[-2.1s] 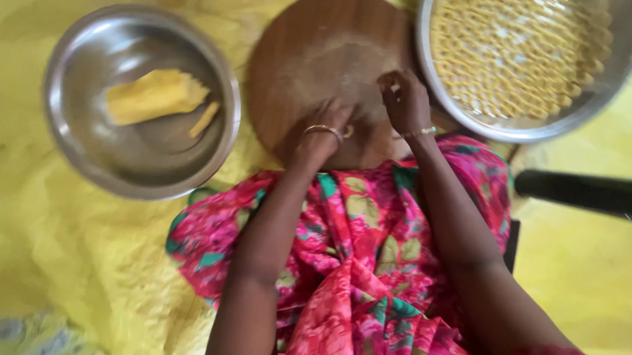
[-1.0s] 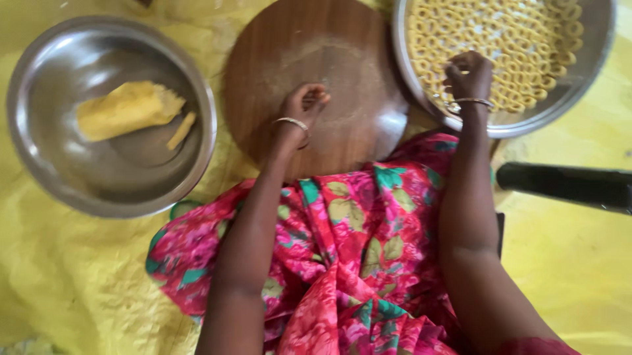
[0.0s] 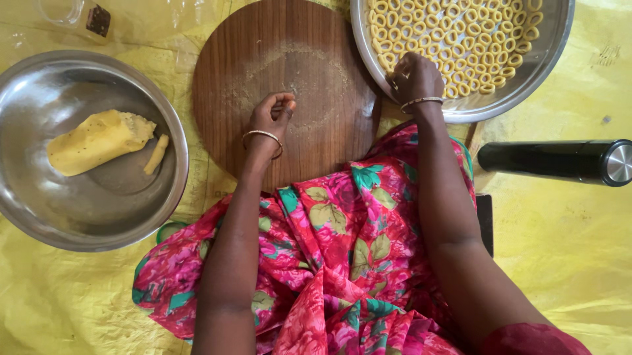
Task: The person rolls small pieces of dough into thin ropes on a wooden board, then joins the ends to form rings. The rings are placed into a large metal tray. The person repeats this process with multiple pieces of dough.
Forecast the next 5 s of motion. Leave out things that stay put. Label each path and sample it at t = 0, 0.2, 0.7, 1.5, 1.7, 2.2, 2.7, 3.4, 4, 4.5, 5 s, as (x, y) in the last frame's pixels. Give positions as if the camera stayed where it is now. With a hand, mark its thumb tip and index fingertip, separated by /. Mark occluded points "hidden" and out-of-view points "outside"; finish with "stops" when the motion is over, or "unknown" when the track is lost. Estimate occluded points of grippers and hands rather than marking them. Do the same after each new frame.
short dough rope: (157, 155) (157, 155) (157, 155) (139, 128) (153, 109) (285, 104) (299, 103) (300, 122) (301, 138) (275, 62) (284, 85)
left hand: (294, 104)/(292, 98) (292, 104)/(291, 98) (225, 87)/(223, 84) (158, 142)/(149, 130) (168, 112)/(158, 100) (286, 112)/(273, 91) (262, 146)/(243, 118) (253, 147)/(239, 115) (255, 144)/(238, 115) (258, 133)/(240, 109) (261, 126)/(239, 108)
right hand: (394, 74)/(400, 72) (396, 74)/(400, 71) (330, 90)/(326, 86) (308, 104)/(305, 100) (300, 105)/(295, 96) (300, 92)/(281, 94) (300, 89)/(288, 88) (219, 63)/(211, 17) (299, 138)/(299, 98) (261, 32)/outside (365, 40)/(326, 16)

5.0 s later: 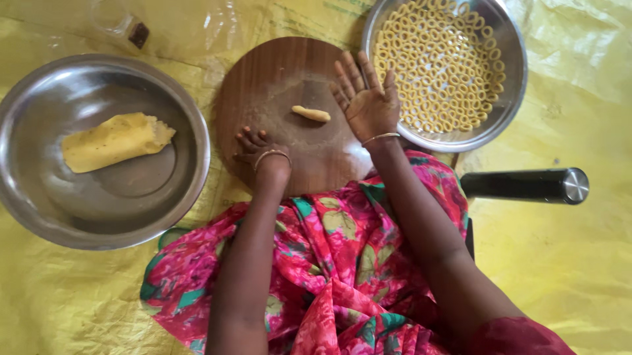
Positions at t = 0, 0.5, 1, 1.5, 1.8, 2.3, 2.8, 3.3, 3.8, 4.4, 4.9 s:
left hand: (278, 147)/(259, 130) (271, 148)/(258, 128) (277, 128)/(276, 125) (309, 109)/(310, 119) (310, 110)/(308, 115) (348, 125)/(309, 100) (331, 113)/(312, 103) (320, 104)/(315, 107) (328, 131)/(307, 99) (334, 124)/(315, 104) (321, 113)/(312, 102)
right hand: (392, 73)/(360, 55) (406, 84)/(360, 68) (395, 76)/(346, 63) (391, 76)/(343, 66) (388, 76)/(339, 66) (377, 89)/(325, 76) (371, 97)/(323, 80) (368, 97)/(323, 78) (378, 91)/(328, 73) (379, 93)/(324, 77) (365, 96)/(318, 77)

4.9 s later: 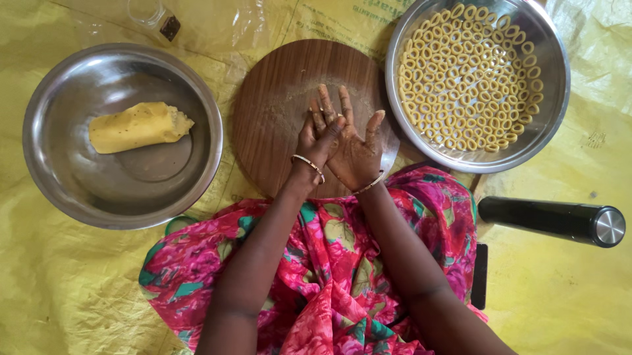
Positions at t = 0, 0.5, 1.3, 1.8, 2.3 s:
left hand: (339, 122)/(331, 109) (342, 143)/(323, 105) (335, 123)/(330, 113) (340, 142)/(331, 112) (343, 127)/(334, 118)
right hand: (385, 112)/(340, 86) (406, 108)/(354, 81) (396, 110)/(345, 89) (406, 108)/(352, 86) (393, 118)/(350, 92)

